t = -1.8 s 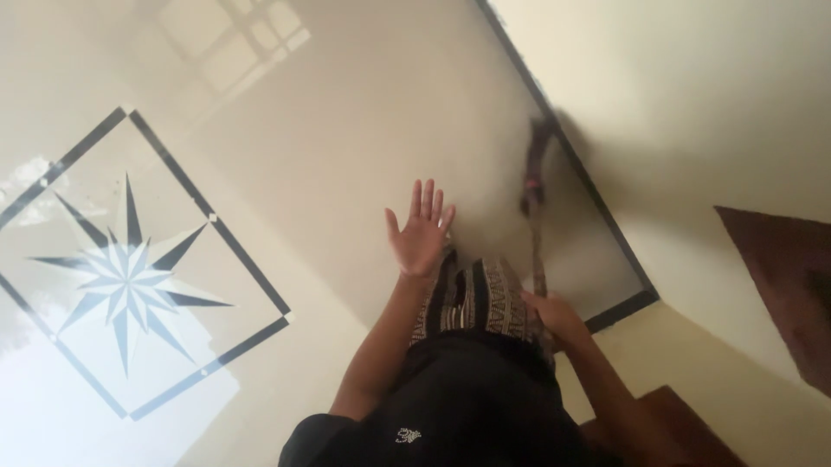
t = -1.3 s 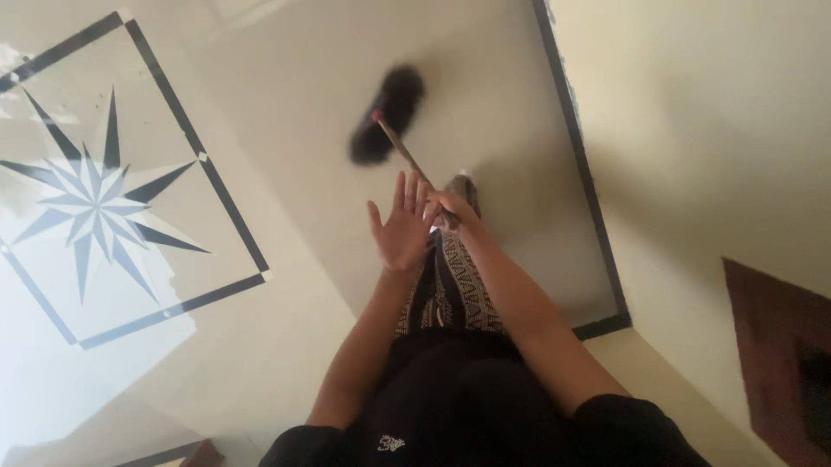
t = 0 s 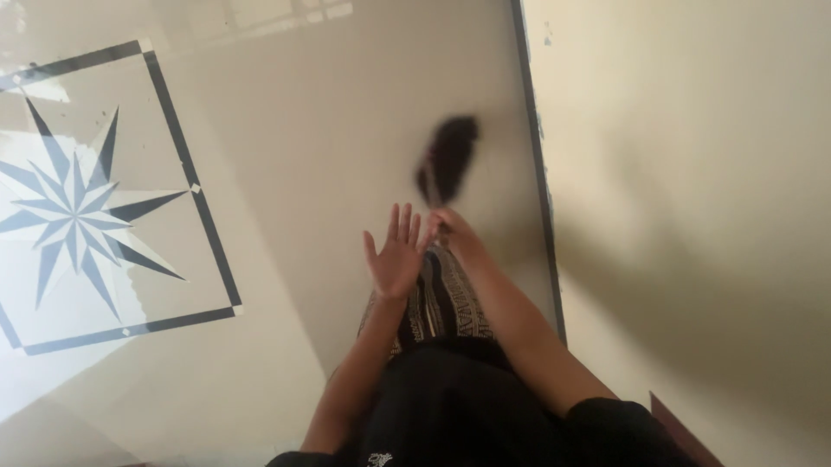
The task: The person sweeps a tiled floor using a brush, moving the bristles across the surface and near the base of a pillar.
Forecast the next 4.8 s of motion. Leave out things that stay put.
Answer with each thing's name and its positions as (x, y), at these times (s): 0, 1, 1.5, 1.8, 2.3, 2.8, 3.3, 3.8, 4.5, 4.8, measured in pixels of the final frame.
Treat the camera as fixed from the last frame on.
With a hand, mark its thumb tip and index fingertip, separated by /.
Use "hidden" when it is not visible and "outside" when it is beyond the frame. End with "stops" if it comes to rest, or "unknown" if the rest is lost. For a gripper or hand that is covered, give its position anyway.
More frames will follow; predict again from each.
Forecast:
black-bristled broom with wooden handle: (432, 170) (509, 205) (507, 124) (428, 27) outside outside outside outside outside outside
left hand: (363, 232)/(399, 206) (424, 156)/(470, 143) (380, 76)/(425, 60) (342, 50)/(384, 24) outside outside outside outside outside outside
right hand: (429, 214)/(434, 226) (522, 254)/(532, 264) (520, 100)/(517, 104) (403, 70)/(396, 78) (406, 37)/(410, 44) (471, 80)/(479, 87) outside outside outside outside

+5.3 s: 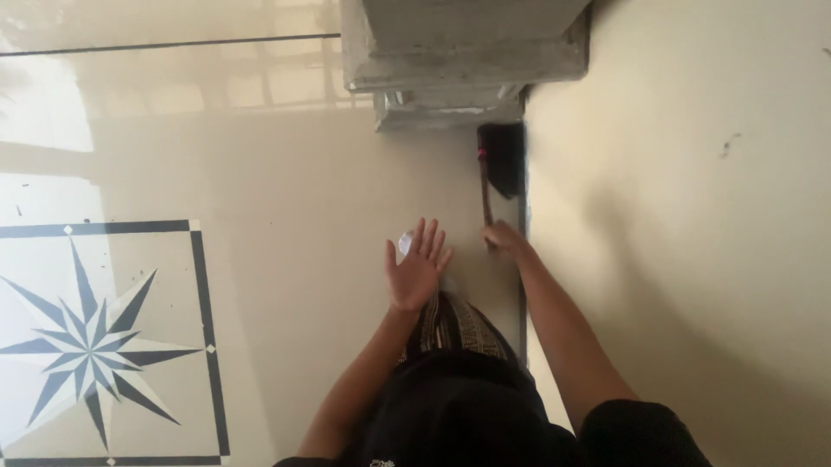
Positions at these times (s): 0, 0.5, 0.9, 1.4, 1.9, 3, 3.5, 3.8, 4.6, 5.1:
black-bristled broom with wooden handle: (486, 169) (516, 201) (497, 171) (457, 159) (497, 179) (420, 201) (255, 196) (217, 259) (333, 353) (225, 233)
left hand: (388, 239)/(424, 221) (411, 204)/(452, 189) (413, 200)/(451, 180) (402, 199)/(438, 174) (387, 215)/(415, 181) (289, 264)/(304, 226) (264, 315)/(260, 276) (250, 344)/(231, 308) (305, 413)/(270, 390) (297, 404)/(265, 383)
right hand: (478, 233)/(483, 241) (528, 262)/(533, 272) (556, 240)/(563, 252) (495, 220)/(506, 225) (500, 226)/(500, 232) (449, 236)/(454, 240) (332, 216)/(339, 212) (346, 264)/(352, 263) (366, 275)/(365, 278) (317, 217)/(325, 209)

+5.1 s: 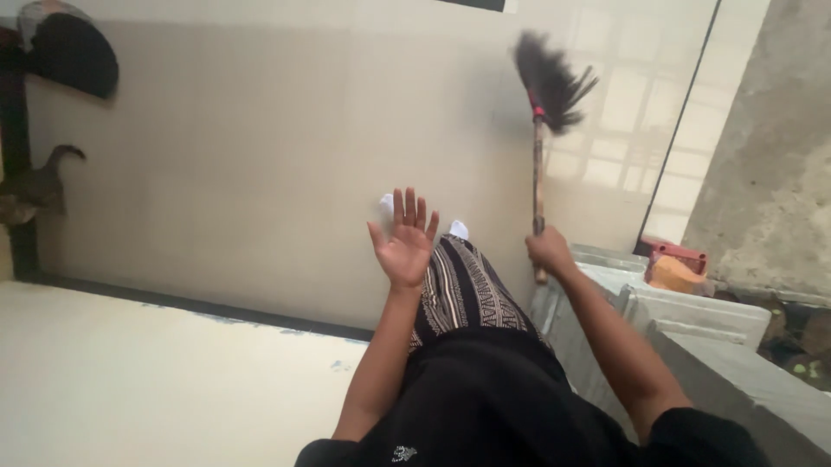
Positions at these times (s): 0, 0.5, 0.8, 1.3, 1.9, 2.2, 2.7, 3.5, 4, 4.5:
black-bristled broom with wooden handle: (539, 132) (316, 181) (257, 214) (468, 77) (362, 25) (240, 48) outside outside outside outside
left hand: (367, 222)/(397, 191) (296, 175)/(327, 139) (233, 162)/(258, 124) (247, 132)/(277, 99) (248, 5)/outside outside outside outside outside outside
right hand: (530, 239)/(533, 246) (424, 288)/(432, 295) (327, 244)/(331, 251) (467, 144)/(465, 148) (411, 154)/(420, 165) (330, 126)/(345, 137) (438, 48)/(433, 51) (443, 38)/(451, 45) outside outside

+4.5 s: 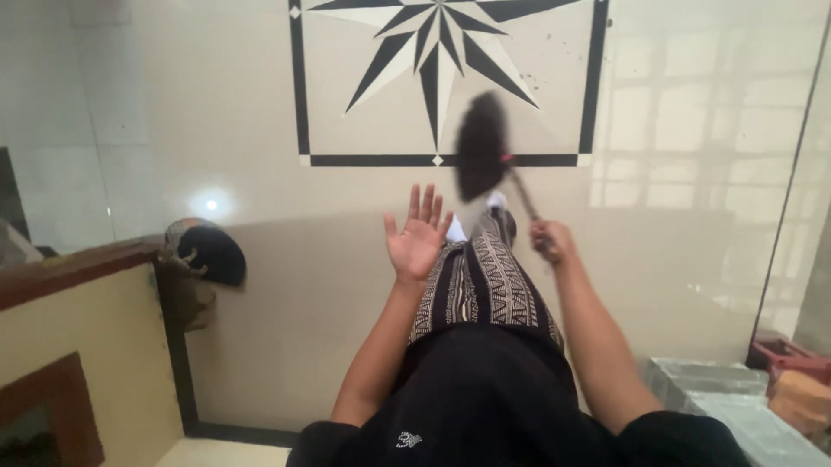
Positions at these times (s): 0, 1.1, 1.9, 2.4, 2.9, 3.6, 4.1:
black-bristled broom with wooden handle: (506, 166) (381, 104) (617, 91) (545, 107) (453, 145) (608, 78) (358, 28)
left hand: (383, 210)/(416, 184) (381, 75)/(419, 37) (462, 96)/(508, 73) (433, 171)/(473, 149) (439, 171)/(482, 148) (476, 110)/(521, 84) (378, 13)/outside
right hand: (528, 220)/(525, 221) (458, 192)/(465, 198) (603, 159)/(608, 163) (539, 247)/(544, 248) (495, 215)/(497, 218) (587, 213)/(589, 219) (446, 130)/(446, 137)

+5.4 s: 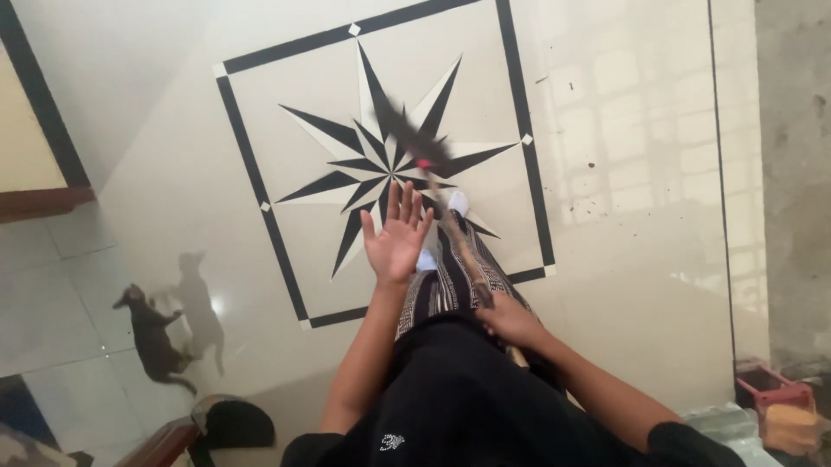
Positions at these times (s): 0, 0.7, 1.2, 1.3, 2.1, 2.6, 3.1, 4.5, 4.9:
black-bristled broom with wooden handle: (432, 183) (396, 127) (577, 149) (576, 144) outside (588, 35) (622, 25) (582, 19) outside
left hand: (360, 211)/(395, 185) (345, 173)/(378, 137) (424, 104)/(470, 81) (431, 90)/(479, 70) outside outside outside outside outside
right hand: (479, 311)/(484, 315) (431, 174)/(431, 175) (553, 212)/(556, 216) (547, 220)/(547, 226) (458, 34)/(460, 57) (569, 98)/(576, 102) (544, 124)/(546, 130) (515, 145)/(515, 146) (464, 21)/(465, 33)

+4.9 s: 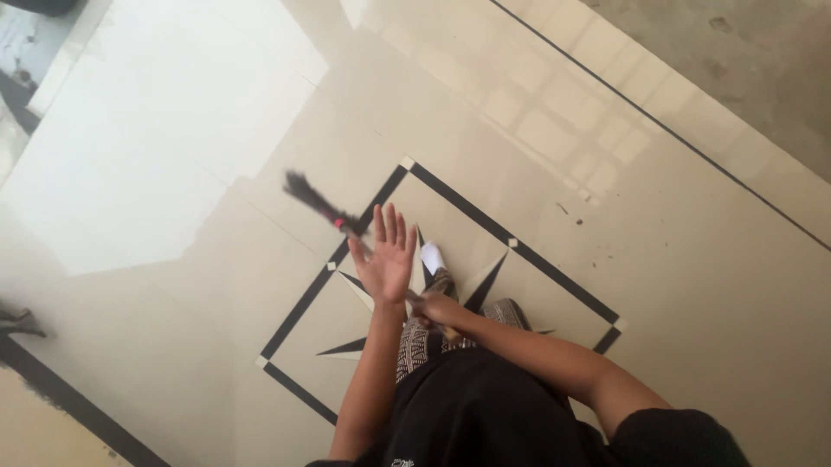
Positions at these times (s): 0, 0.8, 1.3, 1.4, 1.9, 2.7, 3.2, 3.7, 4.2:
black-bristled broom with wooden handle: (347, 231) (515, 159) (422, 89) (383, 81) (303, 81) (510, 21) outside outside outside
left hand: (347, 238)/(378, 208) (349, 166)/(389, 145) (319, 85)/(361, 65) (306, 68)/(346, 43) (294, 21)/outside outside outside outside outside
right hand: (414, 308)/(421, 315) (510, 211)/(513, 215) (435, 204)/(440, 209) (418, 196)/(423, 200) (361, 136)/(358, 139) (470, 115)/(470, 120) (371, 45)/(375, 49) (422, 0)/outside (487, 17)/(482, 17)

